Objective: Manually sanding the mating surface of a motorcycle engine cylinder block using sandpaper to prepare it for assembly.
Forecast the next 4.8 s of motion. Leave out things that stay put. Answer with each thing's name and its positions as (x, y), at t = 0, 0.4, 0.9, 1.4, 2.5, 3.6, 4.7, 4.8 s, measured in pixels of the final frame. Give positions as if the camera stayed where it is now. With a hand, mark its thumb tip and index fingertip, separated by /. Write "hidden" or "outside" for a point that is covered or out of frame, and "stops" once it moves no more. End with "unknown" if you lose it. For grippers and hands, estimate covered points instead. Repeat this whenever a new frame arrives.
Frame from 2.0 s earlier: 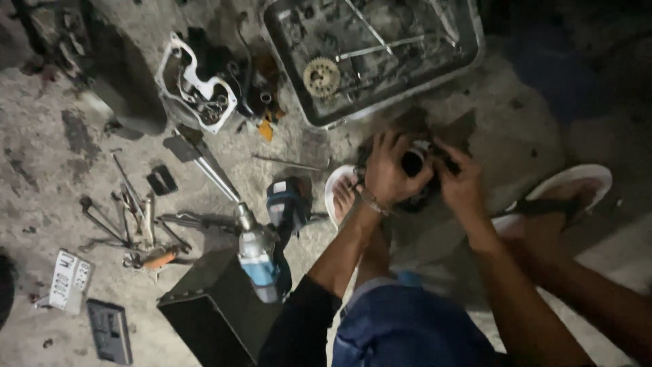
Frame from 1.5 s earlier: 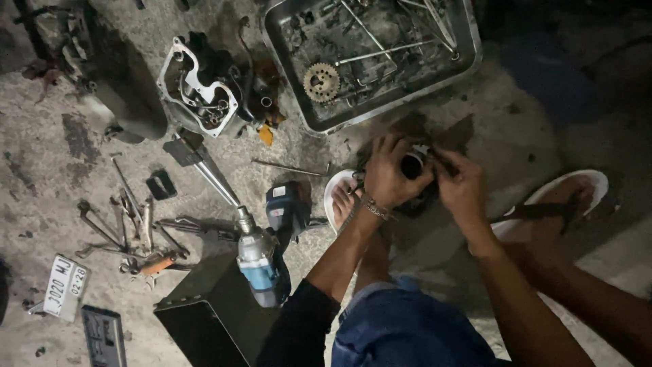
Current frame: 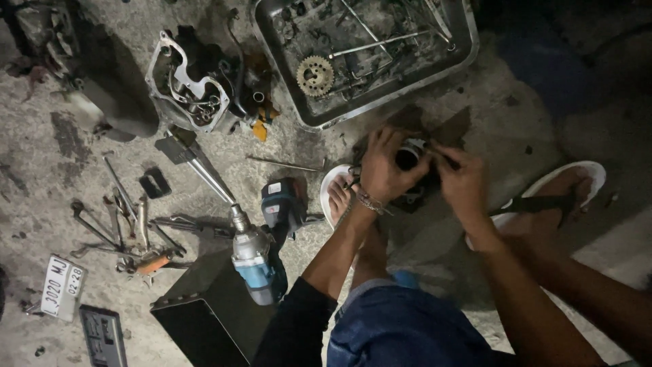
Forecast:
small dark piece of sandpaper: (442, 156) (440, 160) (457, 163) (457, 148) (443, 150) (444, 144) (456, 146) (453, 145)
left hand: (431, 155)/(413, 139) (428, 155)/(410, 144) (422, 174)/(410, 129) (432, 161)/(413, 130) (418, 135)/(413, 126) (424, 136)/(413, 129) (415, 130)/(410, 125) (415, 131)/(410, 126)
right hand: (435, 151)/(431, 146) (432, 152)/(429, 144) (448, 157)/(448, 155) (449, 141)/(456, 138) (436, 140)/(434, 140) (441, 139)/(440, 140) (444, 142)/(451, 138) (442, 145)/(449, 140)

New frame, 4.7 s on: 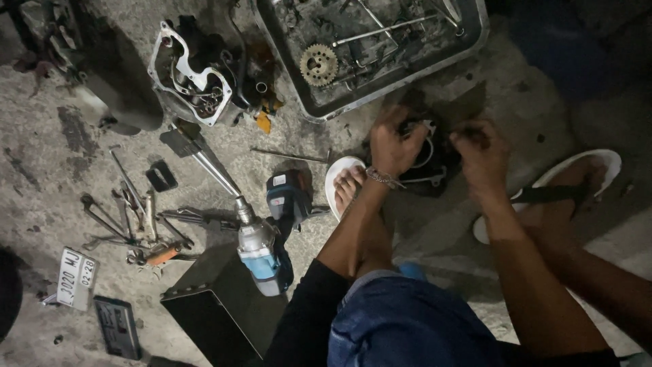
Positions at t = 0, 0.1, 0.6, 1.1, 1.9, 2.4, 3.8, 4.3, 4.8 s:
small dark piece of sandpaper: (465, 135) (461, 134) (456, 131) (454, 139) (447, 141) (451, 140) (455, 140) (456, 138) (455, 110)
left hand: (422, 119)/(417, 114) (421, 120)/(417, 115) (421, 121)/(418, 115) (421, 122)/(419, 117) (422, 121)/(417, 116) (438, 137)/(418, 115) (442, 144)/(418, 117) (447, 141)/(421, 117) (445, 135)/(423, 120)
right hand: (452, 131)/(459, 127) (449, 134)/(457, 129) (446, 131)/(450, 124) (447, 132)/(454, 128) (436, 134)/(441, 131) (441, 133)/(443, 132) (448, 135)/(448, 137) (450, 133)/(445, 139) (446, 100)/(456, 96)

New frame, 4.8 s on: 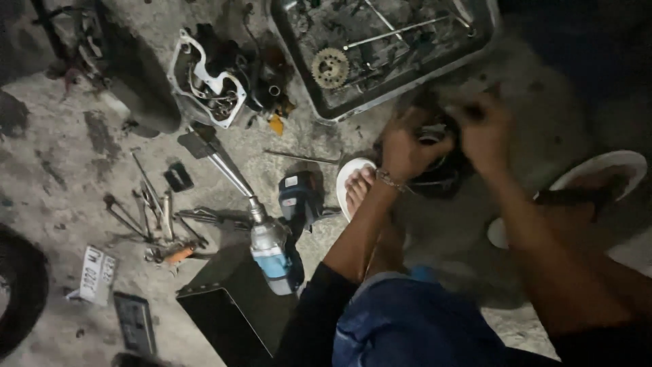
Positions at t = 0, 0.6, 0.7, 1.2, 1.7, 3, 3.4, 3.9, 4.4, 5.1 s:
black engine cylinder block: (431, 152) (431, 156) (431, 156) (432, 155) (432, 156) (422, 153) (422, 155) (414, 153) stops
small dark piece of sandpaper: (467, 110) (486, 140) (473, 145) (459, 141) (464, 137) (457, 133) (470, 125) (455, 140) (450, 143) (462, 144)
left hand: (457, 135)/(434, 120) (425, 119)/(427, 119) (426, 118)/(428, 118) (425, 119)/(427, 121) (426, 120)/(427, 121) (443, 142)/(393, 107) (438, 170)/(409, 110) (432, 172)/(417, 114) (437, 170)/(415, 114) (443, 157)/(418, 112)
right hand: (457, 100)/(468, 95) (473, 132)/(483, 128) (455, 136)/(464, 134) (455, 137)/(453, 137) (461, 133)/(460, 135) (450, 126)/(446, 121) (456, 126)/(461, 116) (451, 143)/(443, 135) (465, 154)/(446, 143) (451, 149)/(447, 138)

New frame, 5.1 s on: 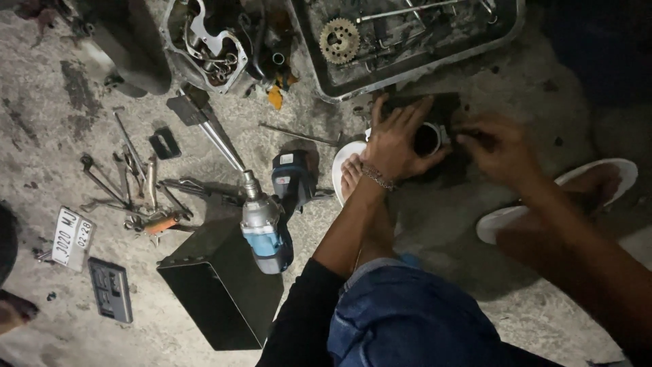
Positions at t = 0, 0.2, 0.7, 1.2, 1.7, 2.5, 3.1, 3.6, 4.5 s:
small dark piece of sandpaper: (471, 136) (463, 135) (464, 137) (464, 136) (466, 131) (474, 134) (466, 133) (466, 135) (466, 151)
right hand: (458, 140)/(456, 128) (452, 138)/(451, 129) (454, 136)/(453, 133) (456, 139)/(454, 133) (454, 143)/(451, 136) (461, 144)/(463, 136) (452, 137)/(451, 131) (454, 145)/(453, 139) (456, 146)/(463, 146)

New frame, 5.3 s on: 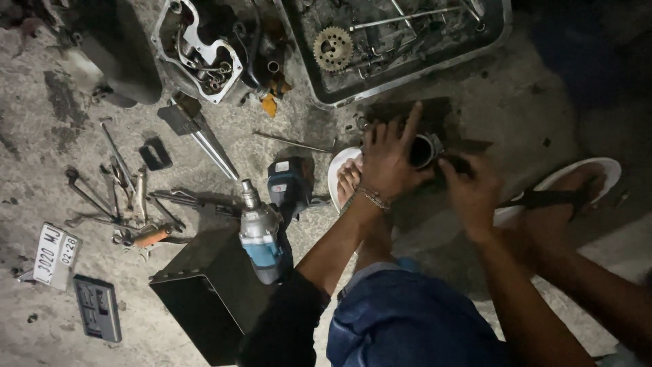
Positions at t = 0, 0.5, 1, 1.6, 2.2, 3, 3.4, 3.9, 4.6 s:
small dark piece of sandpaper: (453, 162) (460, 131) (454, 130) (455, 124) (454, 123) (448, 122) (451, 123) (459, 127) (453, 122)
left hand: (430, 172)/(415, 106) (441, 145)/(405, 94) (442, 147)/(406, 94) (445, 140)/(407, 100) stops
right hand: (443, 158)/(452, 154) (446, 118)/(452, 119) (446, 121)/(448, 121) (451, 115)/(452, 119) (442, 117)/(445, 114) (444, 116)/(438, 115) (447, 114)/(444, 115) (443, 118)/(445, 119) (445, 119)/(446, 118)

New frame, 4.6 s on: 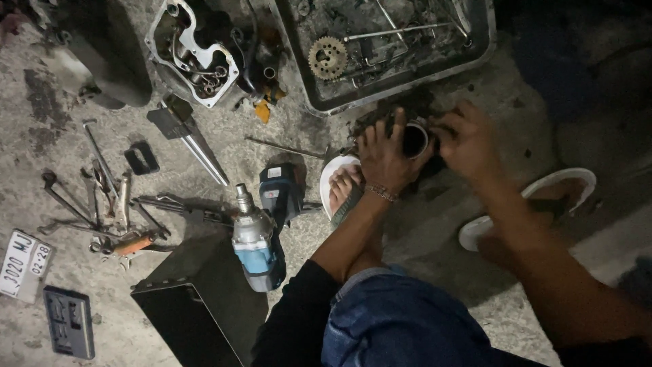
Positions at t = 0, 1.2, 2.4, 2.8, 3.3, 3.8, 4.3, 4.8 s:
small dark piece of sandpaper: (442, 129) (440, 128) (442, 131) (444, 132) (442, 136) (438, 136) (476, 145) (454, 121)
left hand: (435, 147)/(399, 110) (435, 147)/(399, 110) (431, 146)/(399, 108) (424, 146)/(398, 110) (434, 146)/(399, 111) (422, 152)/(398, 110) (434, 146)/(398, 110) (434, 148)/(399, 109)
right hand: (434, 126)/(435, 125) (434, 127)/(430, 123) (433, 127)/(435, 125) (439, 127)/(437, 129) (433, 126)/(435, 131) (436, 130)/(436, 131) (468, 138)/(470, 143) (445, 120)/(446, 116)

